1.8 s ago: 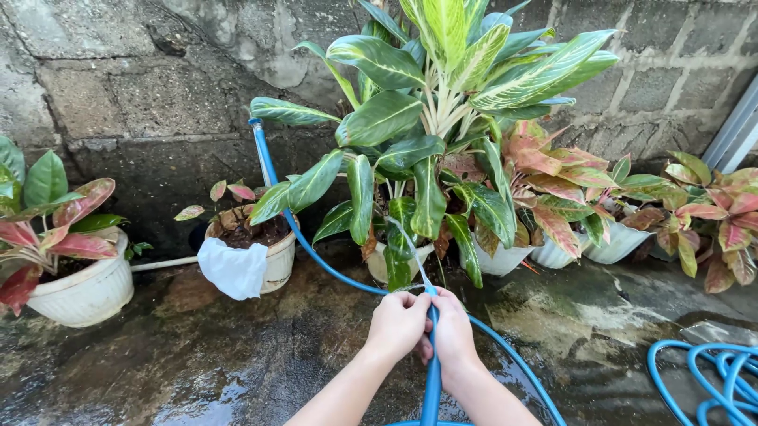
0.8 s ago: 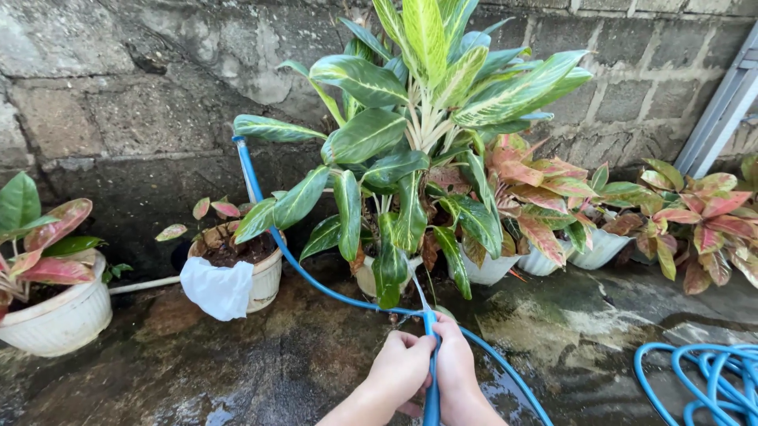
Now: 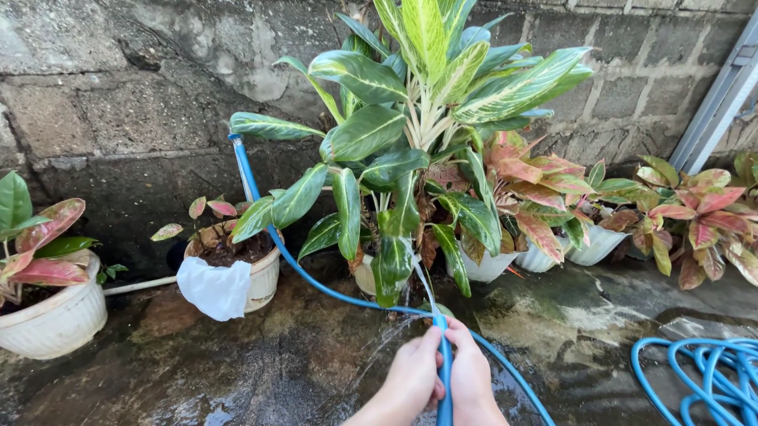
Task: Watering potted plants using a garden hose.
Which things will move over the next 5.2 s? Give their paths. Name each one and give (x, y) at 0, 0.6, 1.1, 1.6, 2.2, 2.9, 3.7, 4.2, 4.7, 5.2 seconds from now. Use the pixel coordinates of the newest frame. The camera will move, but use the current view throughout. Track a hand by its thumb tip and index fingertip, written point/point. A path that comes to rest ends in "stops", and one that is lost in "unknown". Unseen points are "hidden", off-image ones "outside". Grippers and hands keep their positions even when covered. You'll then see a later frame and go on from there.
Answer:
blue garden hose: (445, 364) (449, 354) (450, 355) (451, 353) (452, 354) (453, 353) (447, 354) (435, 356) (424, 359) (422, 356)
left hand: (433, 326)/(439, 358) (393, 312)/(409, 322) (385, 308)/(402, 315) (388, 312)/(405, 318) (394, 312)/(412, 322) (399, 313)/(415, 321) (398, 312)/(415, 322) (398, 312)/(415, 321) (390, 311)/(407, 316) (389, 311)/(404, 316)
right hand: (453, 325)/(437, 318) (453, 310)/(436, 301) (455, 307)/(439, 297) (456, 308)/(441, 296) (460, 308)/(445, 295) (461, 307)/(446, 295) (455, 306)/(438, 295) (439, 307)/(421, 300) (425, 309)/(408, 308) (429, 307)/(412, 296)

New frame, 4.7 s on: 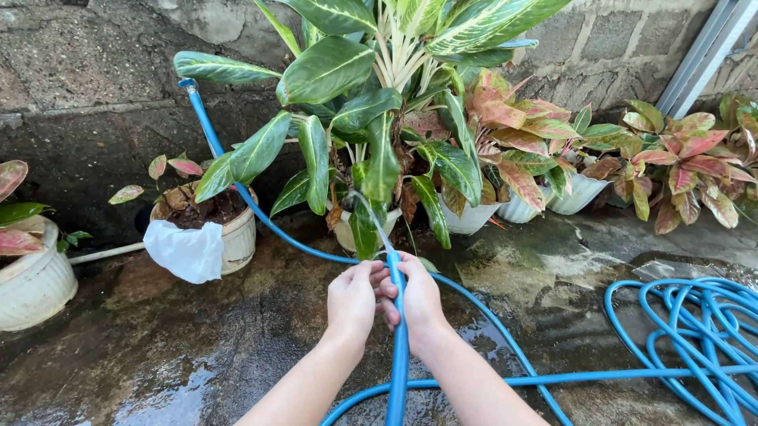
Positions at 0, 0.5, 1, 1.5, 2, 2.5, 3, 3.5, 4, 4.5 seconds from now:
blue garden hose: (400, 309) (399, 306) (403, 305) (413, 303) stops
right hand: (401, 260)/(384, 259) (405, 257)/(389, 248) (411, 259)/(395, 248) (422, 257)/(407, 247) (424, 256)/(410, 245) stops

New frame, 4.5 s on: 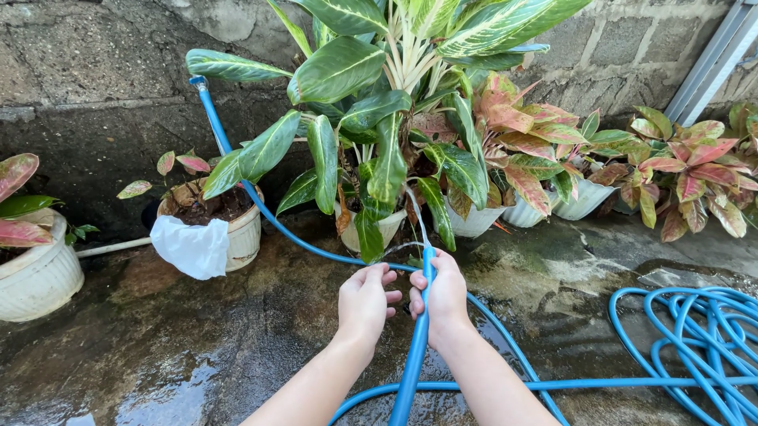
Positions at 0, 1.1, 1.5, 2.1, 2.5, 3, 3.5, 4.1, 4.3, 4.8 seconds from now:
blue garden hose: (424, 305) (409, 310) (409, 310) (417, 308) (420, 308) stops
right hand: (436, 257)/(422, 246) (415, 261)/(398, 255) (415, 262)/(398, 256) (427, 260)/(412, 253) (431, 260)/(416, 253) stops

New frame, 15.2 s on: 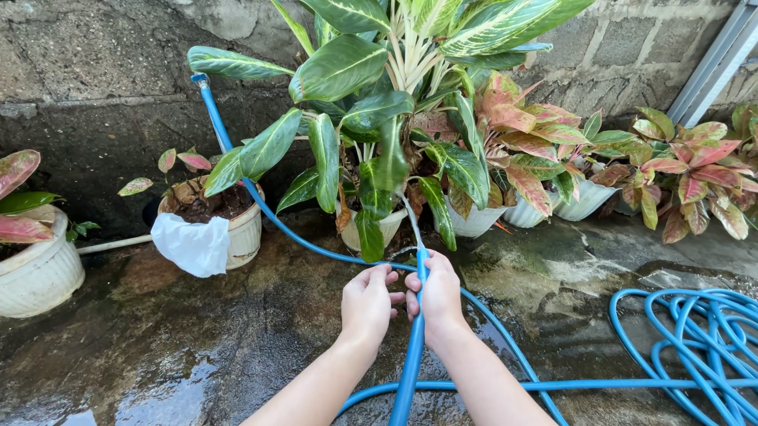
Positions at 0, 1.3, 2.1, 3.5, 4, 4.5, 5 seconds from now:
right hand: (432, 257)/(416, 252) (412, 261)/(395, 265) (433, 259)/(417, 252) (440, 256)/(423, 247) (439, 256)/(426, 247) (428, 257)/(412, 249) (433, 258)/(417, 250)

